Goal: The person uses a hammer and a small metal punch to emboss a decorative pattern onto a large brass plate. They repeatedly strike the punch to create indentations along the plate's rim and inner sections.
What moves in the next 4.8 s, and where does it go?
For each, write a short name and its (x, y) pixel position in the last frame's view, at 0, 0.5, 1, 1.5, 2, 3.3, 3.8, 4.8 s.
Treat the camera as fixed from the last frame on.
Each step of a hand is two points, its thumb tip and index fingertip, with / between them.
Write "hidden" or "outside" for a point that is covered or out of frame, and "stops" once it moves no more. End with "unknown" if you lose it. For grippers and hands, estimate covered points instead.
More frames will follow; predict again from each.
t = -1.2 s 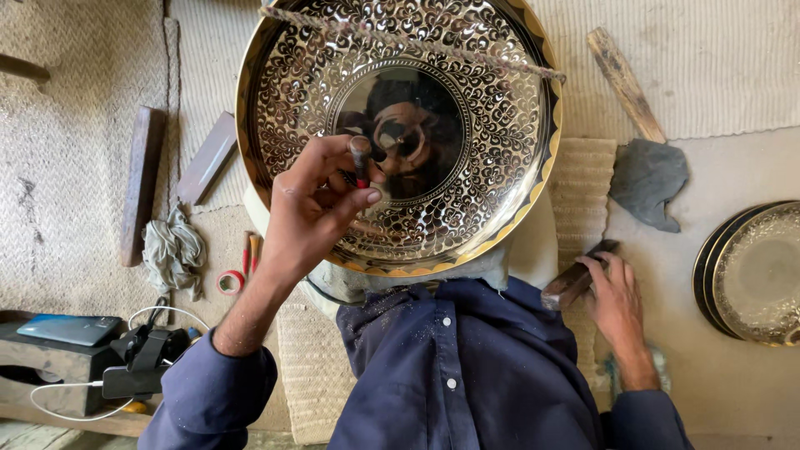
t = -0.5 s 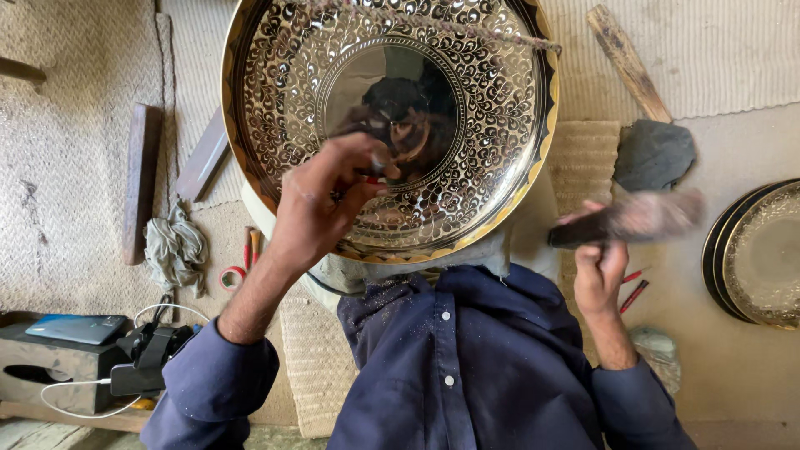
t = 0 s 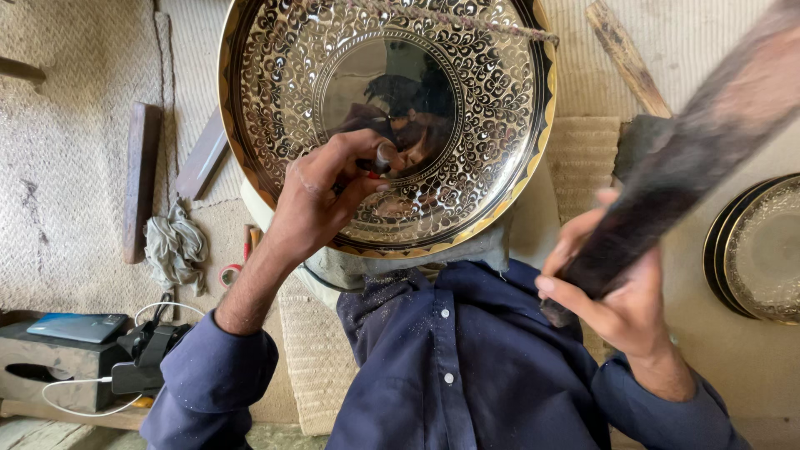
dark wooden mallet stick: (669, 175) (550, 143) (684, 135) (499, 133) (485, 150) (519, 122) (501, 168) (534, 167)
small metal punch with red band: (380, 164) (383, 163) (383, 158) (386, 156) (385, 162) (372, 156) (338, 164) (381, 196)
left hand: (383, 184)/(378, 143) (377, 179)/(383, 140) (381, 182)/(379, 139) (382, 182)/(382, 139) (378, 184)/(385, 141) (366, 174)/(375, 141) (360, 180)/(337, 140) (390, 225)/(379, 181)
right hand: (544, 281)/(599, 194) (536, 247)/(588, 165) (545, 200)/(614, 136) (544, 200)/(514, 130) (542, 201)/(519, 128) (554, 185)/(574, 98) (540, 209)/(540, 148) (559, 216)/(593, 129)

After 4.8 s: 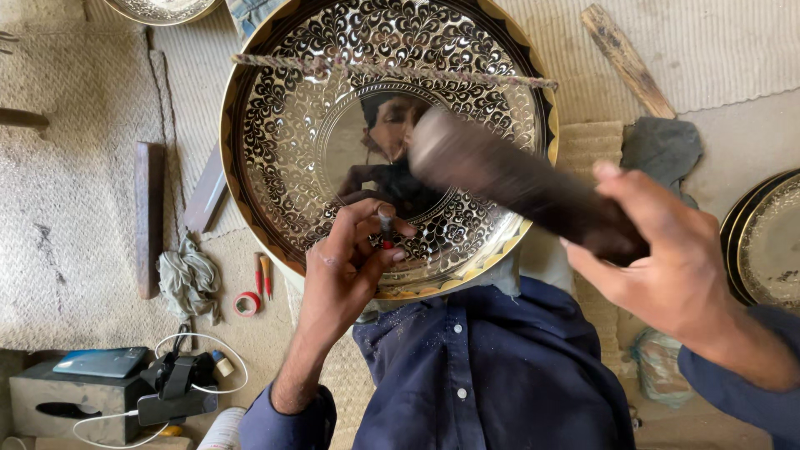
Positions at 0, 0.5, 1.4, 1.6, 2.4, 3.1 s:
dark wooden mallet stick: (538, 194) (510, 197) (532, 210) (530, 210) (520, 183) (512, 209)
left hand: (397, 253)/(383, 212) (398, 251)/(383, 207) (396, 253)/(385, 202) (394, 251)/(384, 203) (390, 241)/(370, 200) (396, 242)/(381, 200)
right hand: (566, 239)/(596, 160) (568, 231)/(513, 164) (571, 227)/(513, 169) (575, 228)/(510, 168) (560, 223)/(532, 160) (557, 228)/(517, 165)

